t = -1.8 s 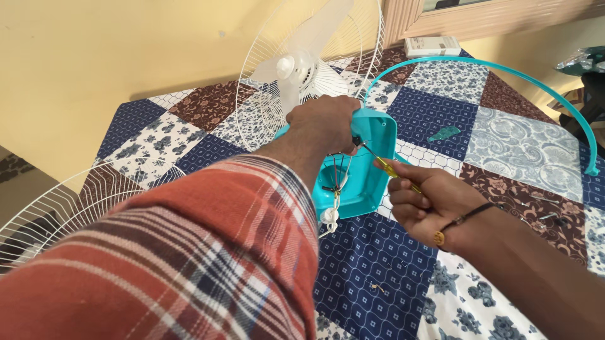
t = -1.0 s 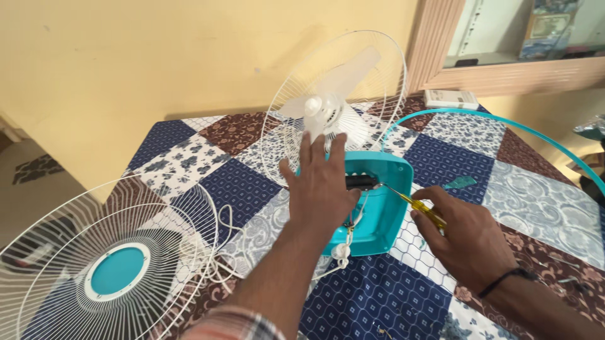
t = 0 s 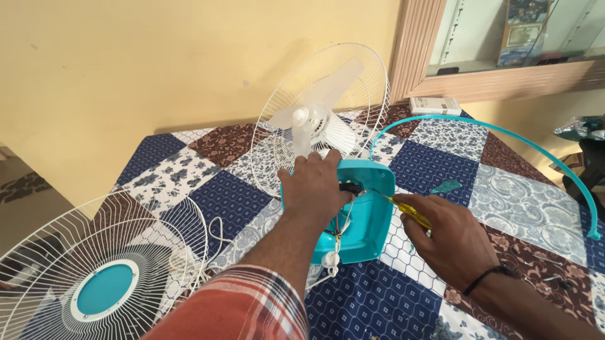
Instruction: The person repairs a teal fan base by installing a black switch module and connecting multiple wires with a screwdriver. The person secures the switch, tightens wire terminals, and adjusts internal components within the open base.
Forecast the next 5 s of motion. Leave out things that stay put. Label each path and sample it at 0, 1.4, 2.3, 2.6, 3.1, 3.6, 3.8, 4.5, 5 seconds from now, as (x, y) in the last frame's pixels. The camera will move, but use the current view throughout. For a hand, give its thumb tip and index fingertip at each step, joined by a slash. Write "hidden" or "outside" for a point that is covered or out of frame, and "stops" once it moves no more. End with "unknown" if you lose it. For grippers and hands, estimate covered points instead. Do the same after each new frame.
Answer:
yellow-handled screwdriver: (401, 207) (392, 213) (391, 214) (384, 206) (380, 214) (396, 216) (392, 215) (384, 204) (386, 209)
right hand: (403, 219)/(397, 198) (389, 224)/(386, 204) (392, 225)/(386, 205) (391, 227)/(385, 203) (389, 213)/(376, 213) (397, 228)/(390, 204) (394, 228)/(387, 205) (394, 227)/(387, 201) (390, 216)/(379, 208)

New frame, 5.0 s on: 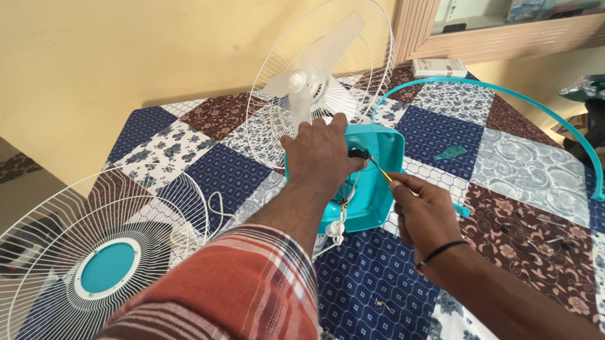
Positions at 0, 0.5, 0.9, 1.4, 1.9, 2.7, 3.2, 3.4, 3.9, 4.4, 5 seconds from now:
yellow-handled screwdriver: (389, 178) (415, 183) (398, 183) (394, 180) (386, 179) (391, 186) (396, 183) (395, 182) (393, 179) (385, 179) (382, 183)
right hand: (394, 185)/(382, 178) (416, 189)/(416, 176) (405, 196)/(395, 175) (397, 191)/(388, 171) (388, 186)/(384, 170) (402, 183)/(385, 185) (392, 194)/(387, 171) (390, 192)/(389, 174) (388, 187)/(387, 174) (385, 183)/(383, 169) (392, 182)/(372, 179)

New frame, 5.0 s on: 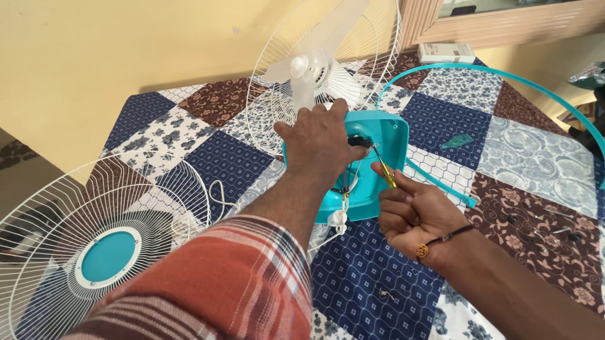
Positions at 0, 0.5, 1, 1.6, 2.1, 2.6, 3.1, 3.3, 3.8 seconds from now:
yellow-handled screwdriver: (388, 174) (392, 166) (406, 173) (405, 175) (404, 172) (399, 171) (387, 161) (388, 163) (388, 169)
left hand: (367, 157)/(340, 121) (371, 159)/(345, 120) (372, 161)/(352, 114) (370, 158)/(364, 122) (370, 160)/(361, 122) stops
right hand: (398, 173)/(377, 170) (390, 170)/(385, 177) (404, 176)/(407, 174) (401, 185)/(397, 160) (400, 179)/(394, 157) (396, 179)/(391, 159) (395, 182)/(389, 157) (392, 177)/(386, 157) (391, 175)/(381, 164)

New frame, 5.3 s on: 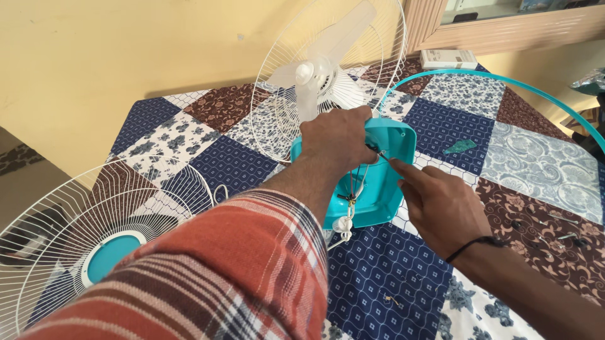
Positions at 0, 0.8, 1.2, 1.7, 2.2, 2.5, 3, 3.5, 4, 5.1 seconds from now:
yellow-handled screwdriver: (393, 165) (395, 166) (394, 175) (440, 181) (416, 183) (387, 193) (360, 202) (343, 194) (335, 193) (337, 196)
left hand: (374, 164)/(363, 126) (376, 163)/(365, 125) (371, 164)/(365, 124) (361, 167)/(370, 117) (317, 163)/(315, 128) (314, 172)/(317, 131) (342, 152)/(341, 121) (318, 181)/(319, 142) (324, 174)/(315, 140) (325, 173)/(316, 139)
right hand: (402, 187)/(393, 164) (401, 173)/(392, 161) (403, 170)/(387, 169) (446, 168)/(426, 177) (416, 196)/(409, 182) (381, 206)/(382, 184) (355, 214)/(364, 204) (339, 202)/(347, 192) (327, 198)/(333, 180) (330, 201)/(337, 185)

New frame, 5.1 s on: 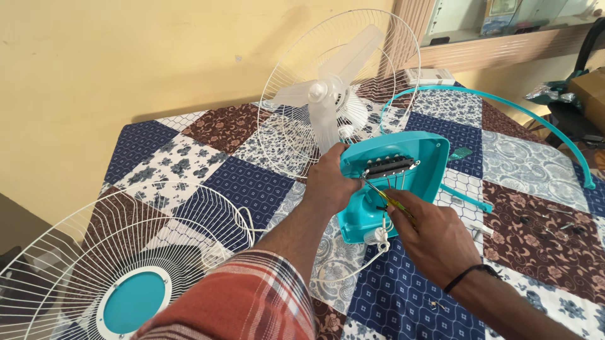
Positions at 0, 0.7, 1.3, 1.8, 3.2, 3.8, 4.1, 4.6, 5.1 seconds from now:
yellow-handled screwdriver: (391, 202) (390, 202) (392, 204) (390, 205) (390, 203) (384, 200) (376, 206) (407, 197) (391, 198)
right hand: (388, 207)/(386, 192) (388, 210)/(387, 192) (390, 210)/(388, 195) (387, 213)/(388, 201) (388, 211)/(387, 193) (387, 202)/(385, 196) (388, 204)/(365, 202) (404, 202)/(405, 191) (389, 205)/(389, 194)

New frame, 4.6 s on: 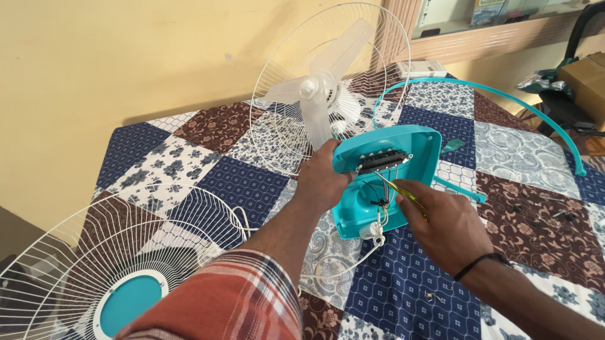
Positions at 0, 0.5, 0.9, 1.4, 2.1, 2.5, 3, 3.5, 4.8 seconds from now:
yellow-handled screwdriver: (401, 192) (385, 193) (383, 194) (383, 195) (377, 188) (372, 193) (384, 200) (386, 195) (375, 194)
right hand: (398, 197)/(399, 186) (383, 201)/(383, 189) (380, 202)/(378, 185) (381, 202)/(379, 185) (383, 203)/(381, 185) (379, 196)/(362, 202) (396, 201)/(376, 208) (385, 202)/(384, 191) (380, 196)/(366, 201)

